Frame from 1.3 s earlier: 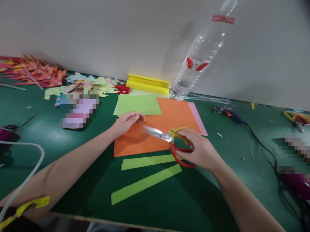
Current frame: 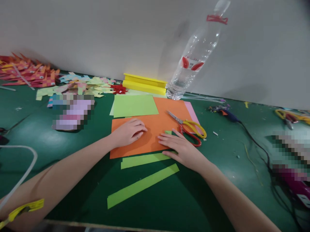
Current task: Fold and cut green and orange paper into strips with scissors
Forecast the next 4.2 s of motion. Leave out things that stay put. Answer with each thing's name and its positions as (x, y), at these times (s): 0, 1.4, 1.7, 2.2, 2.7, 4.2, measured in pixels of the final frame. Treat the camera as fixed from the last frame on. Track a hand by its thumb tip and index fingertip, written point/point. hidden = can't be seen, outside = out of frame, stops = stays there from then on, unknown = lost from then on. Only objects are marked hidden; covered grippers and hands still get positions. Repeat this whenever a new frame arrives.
left hand: (143, 132)/(147, 133) (142, 133)/(146, 126) stops
right hand: (163, 153)/(156, 143) (161, 149)/(156, 132) (157, 145)/(155, 132) (157, 143)/(156, 134) (158, 144)/(155, 133) (171, 132)/(163, 125)

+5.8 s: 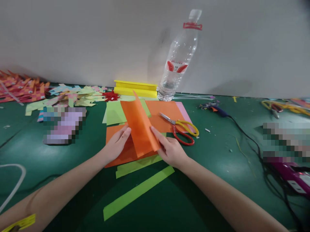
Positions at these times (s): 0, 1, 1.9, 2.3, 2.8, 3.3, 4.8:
orange paper sheet: (140, 128) (138, 118) (150, 114) (148, 114) stops
left hand: (128, 131)/(136, 125) (142, 138)/(142, 136) (143, 138)/(140, 146) (141, 137)/(133, 146) (140, 137)/(131, 146) (140, 137)/(131, 145) (144, 142)/(134, 149)
right hand: (158, 144)/(150, 132) (148, 148)/(153, 135) (150, 142)/(149, 137) stops

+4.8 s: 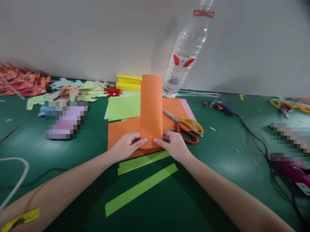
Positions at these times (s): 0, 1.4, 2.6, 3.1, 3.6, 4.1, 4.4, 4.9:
orange paper sheet: (152, 112) (149, 113) (148, 114) (147, 119) (159, 121) (160, 122) (155, 127) (151, 133)
left hand: (147, 140)/(137, 147) (146, 136)/(138, 146) (147, 136)/(140, 149) (146, 135)/(139, 147) (149, 145)/(138, 153) (150, 145)/(137, 147) (148, 142)/(136, 148) (147, 138)/(134, 147)
right hand: (154, 140)/(152, 137) (153, 138)/(155, 138) (157, 134)/(161, 141) (159, 132)/(159, 139) (156, 138)/(153, 138) (157, 135)/(154, 138) (155, 139)/(153, 142) (152, 146)/(152, 146)

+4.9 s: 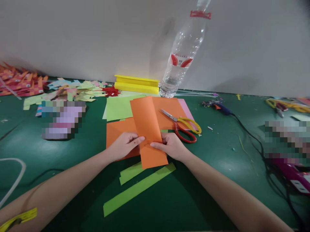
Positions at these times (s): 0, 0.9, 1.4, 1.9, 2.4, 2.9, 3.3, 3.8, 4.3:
orange paper sheet: (149, 133) (150, 135) (150, 135) (151, 137) (149, 136) (149, 139) (153, 147) (154, 149) (152, 154)
left hand: (145, 138)/(132, 146) (147, 141)/(140, 152) (146, 142)/(139, 153) (146, 142)/(140, 152) (145, 138)/(138, 150) (146, 140)/(135, 150) (147, 145)/(138, 155) (145, 138)/(139, 149) (146, 141)/(132, 147)
right hand: (150, 145)/(150, 145) (154, 138)/(149, 137) (153, 140)/(150, 138) (153, 140)/(149, 138) (154, 135)/(155, 142) (154, 138)/(154, 142) (154, 140)/(150, 139) (154, 138)/(154, 143) (152, 143)/(151, 144)

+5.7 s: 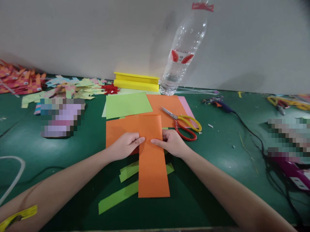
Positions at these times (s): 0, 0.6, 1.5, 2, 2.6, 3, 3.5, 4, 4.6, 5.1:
orange paper sheet: (153, 155) (153, 153) (152, 161) (153, 161) (154, 165) (154, 166) (155, 168) (152, 168) (132, 140) (130, 141)
left hand: (145, 138)/(133, 144) (145, 138)/(133, 144) (147, 143)/(135, 149) (148, 144)/(135, 150) (146, 140)/(133, 147) (148, 141)/(133, 147) (147, 141)/(133, 148) (147, 142)/(134, 148) (134, 125)/(135, 119) (148, 146)/(151, 140)
right hand: (151, 142)/(149, 139) (154, 133)/(160, 145) (157, 132)/(156, 140) (156, 134)/(154, 135) (153, 139)/(153, 140) (159, 129)/(164, 141) (158, 131)/(157, 130) (161, 126)/(161, 132) (160, 128)/(165, 126) (160, 130)/(161, 132)

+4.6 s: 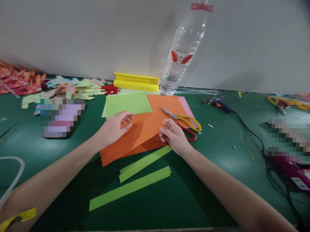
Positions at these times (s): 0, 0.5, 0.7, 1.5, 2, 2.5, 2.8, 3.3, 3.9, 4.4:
scissors with red and yellow handles: (181, 121) (181, 121) (181, 121) (181, 121) (181, 121) (181, 121) (181, 121) (181, 119) (186, 121) (181, 137)
orange paper sheet: (132, 140) (130, 141) (129, 141) (128, 146) (128, 145) (128, 143) (129, 143) (125, 137) (121, 135) (121, 136)
left hand: (134, 125)/(135, 119) (149, 147)/(151, 140) (152, 157)/(158, 145) (154, 168)/(162, 147) (156, 167)/(164, 145) (154, 158)/(159, 140) (149, 153)/(155, 138) (140, 146)/(146, 130) (136, 140)/(143, 129) (136, 135)/(140, 128)
right hand: (160, 128)/(165, 126) (160, 130)/(161, 132) (163, 128)/(164, 130) (163, 131)/(161, 130) (193, 122)/(191, 117) (182, 127)/(183, 120) (182, 126)/(183, 119) (184, 125)/(185, 117) (183, 128)/(189, 117) (185, 143)/(181, 131)

